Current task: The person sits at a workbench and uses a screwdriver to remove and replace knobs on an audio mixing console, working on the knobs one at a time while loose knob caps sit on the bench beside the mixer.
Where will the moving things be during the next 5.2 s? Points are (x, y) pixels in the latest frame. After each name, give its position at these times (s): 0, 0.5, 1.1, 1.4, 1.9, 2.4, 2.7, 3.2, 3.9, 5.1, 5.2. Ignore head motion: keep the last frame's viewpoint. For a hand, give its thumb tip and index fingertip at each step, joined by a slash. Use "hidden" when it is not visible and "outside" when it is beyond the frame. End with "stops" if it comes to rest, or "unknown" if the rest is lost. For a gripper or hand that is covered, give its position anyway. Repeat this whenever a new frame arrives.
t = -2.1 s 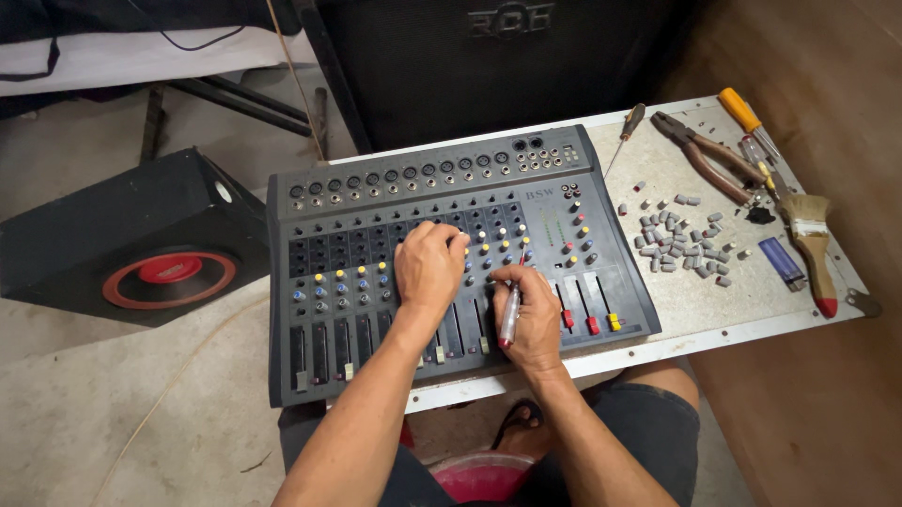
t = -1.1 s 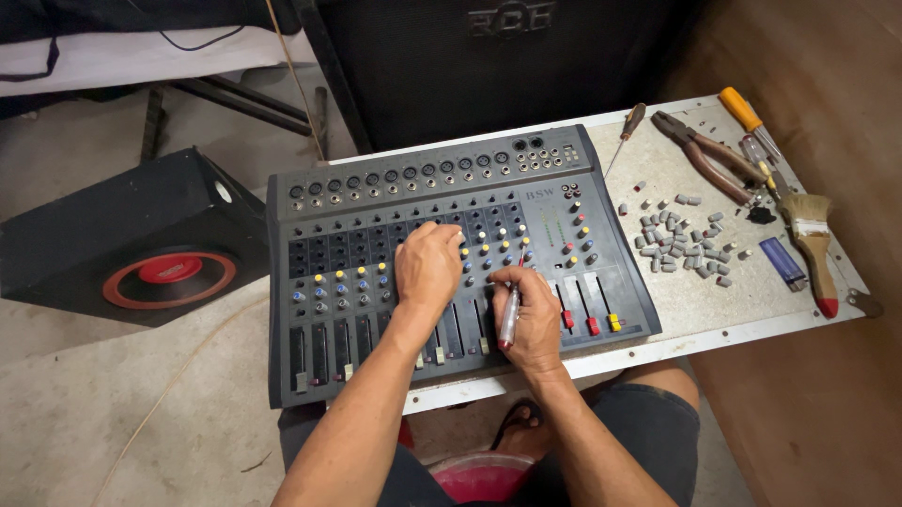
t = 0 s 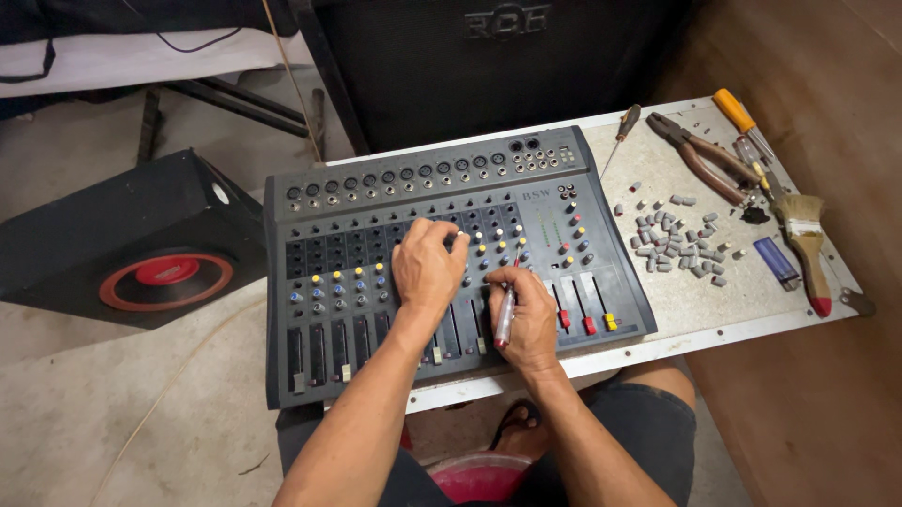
left hand: (464, 237)/(455, 234) (457, 238)/(458, 231) (463, 237)/(456, 236) (462, 239)/(463, 229) (460, 238)/(458, 236) (466, 234)/(455, 239) (464, 237)/(455, 241) (457, 238)/(454, 239) (507, 262)/(501, 259) (537, 243)/(552, 212) (495, 282)/(526, 244)

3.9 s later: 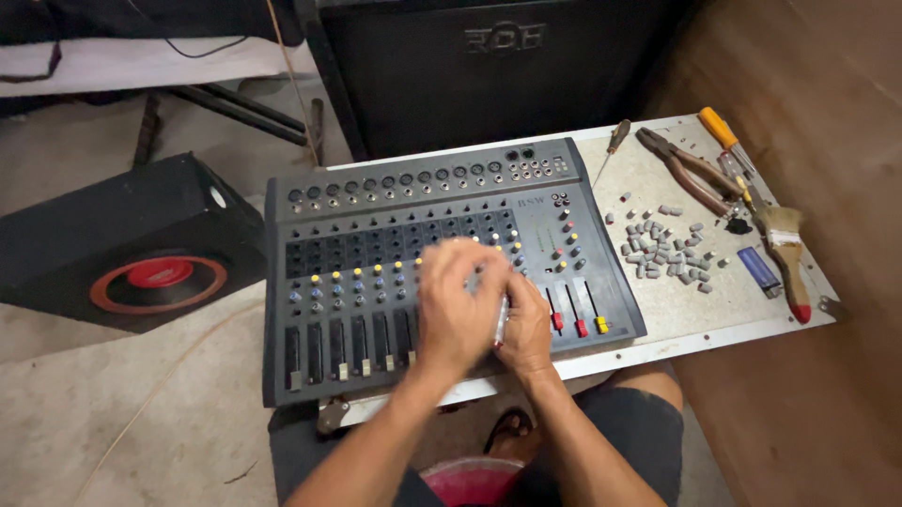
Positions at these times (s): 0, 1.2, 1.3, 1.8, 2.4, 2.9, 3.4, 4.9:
clear screwdriver with red tip and cap: (502, 311) (504, 312) (504, 313) (515, 317) (528, 321) (519, 314) (519, 313) (516, 308)
left hand: (503, 262)/(497, 260) (536, 233)/(548, 209) (495, 272)/(523, 241) (514, 314)/(511, 314) (480, 324)/(475, 301) (489, 328)/(486, 324) (487, 330)/(480, 332) (478, 329)/(482, 302)
right hand: (493, 295)/(493, 285) (492, 289)/(493, 284) (493, 288)/(493, 283) (493, 296)/(498, 287) (500, 289)/(513, 287) (496, 293)/(500, 288) (494, 295)/(507, 296) (493, 289)/(507, 283)

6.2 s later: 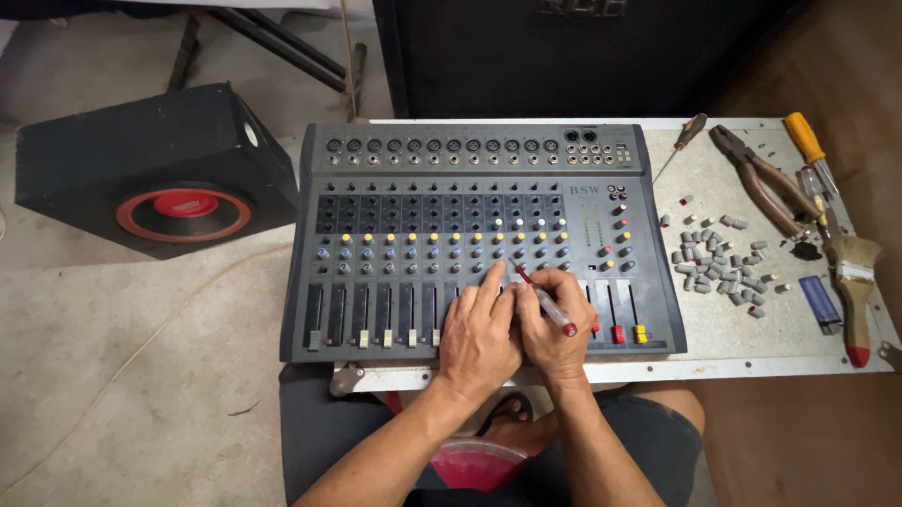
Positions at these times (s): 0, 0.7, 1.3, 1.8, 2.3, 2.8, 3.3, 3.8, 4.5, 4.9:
clear screwdriver with red tip and cap: (548, 304) (548, 303) (546, 303) (546, 303) (546, 302) (545, 301) (545, 302) (545, 301) (547, 305) (576, 303)
right hand: (526, 283)/(539, 278) (525, 283)/(540, 277) (525, 284)/(537, 279) (524, 284)/(538, 279) (524, 283)/(538, 278) (524, 283)/(539, 278) (524, 282)/(538, 278) (524, 282)/(538, 277) (523, 286)/(536, 284) (557, 276)/(561, 270)

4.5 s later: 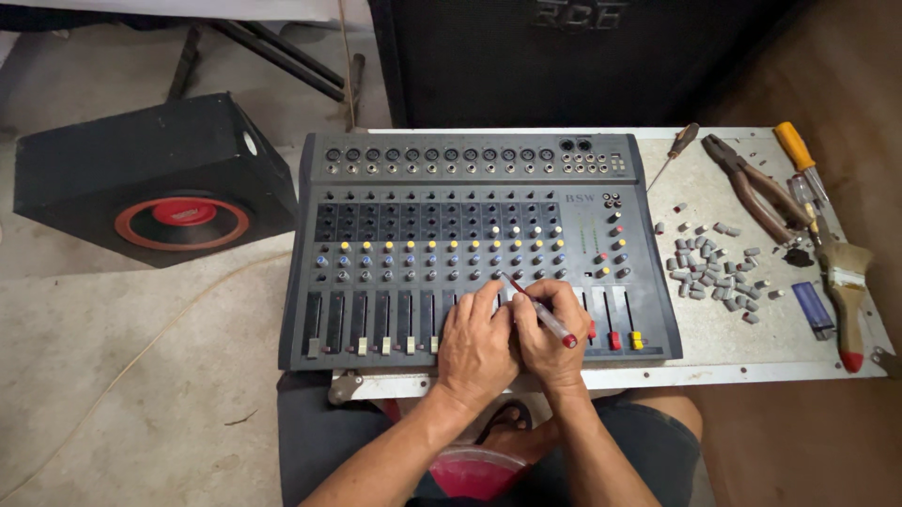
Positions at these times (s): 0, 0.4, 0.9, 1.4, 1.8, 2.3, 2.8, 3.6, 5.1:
clear screwdriver with red tip and cap: (544, 314) (573, 312) (692, 343) (732, 321) (740, 309) (737, 311) (761, 314) (534, 312) (540, 321)
left hand: (509, 328)/(508, 307) (514, 327)/(510, 308) (587, 335)/(585, 315) (686, 298)/(688, 288) (717, 255)/(719, 252) (725, 255)/(719, 249) (685, 297)/(681, 292) (472, 298)/(467, 286) (463, 293)/(461, 281)
right hand: (520, 295)/(533, 294) (553, 286)/(558, 279) (685, 312)/(698, 310) (717, 303)/(747, 296) (727, 293)/(758, 284) (727, 294)/(751, 285) (758, 291)/(764, 287) (505, 295)/(508, 291) (510, 312)/(512, 304)

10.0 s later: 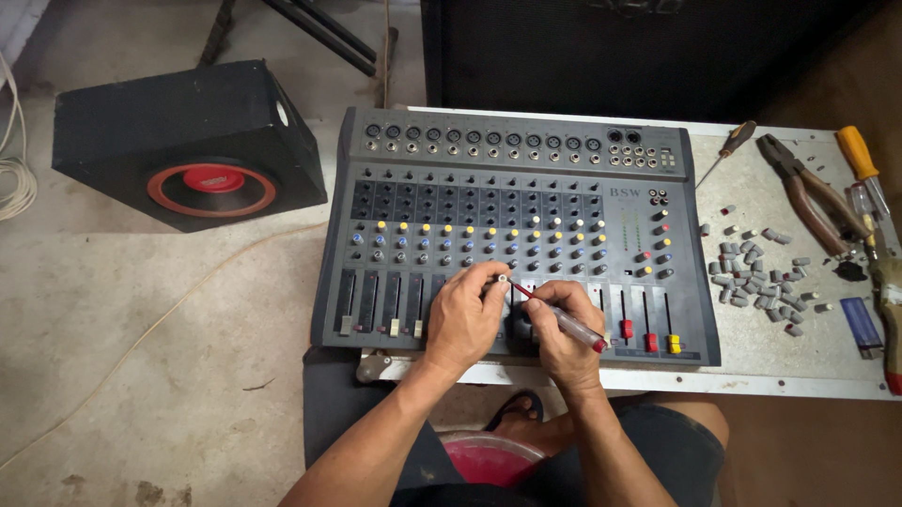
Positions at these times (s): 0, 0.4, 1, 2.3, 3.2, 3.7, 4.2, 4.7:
right hand: (532, 302)/(537, 296) (533, 301)/(536, 297) (530, 300)/(535, 296) (533, 300)/(538, 296) (539, 296)/(541, 293) (539, 295)/(541, 292) (556, 297)/(553, 293) (543, 296)/(543, 294)

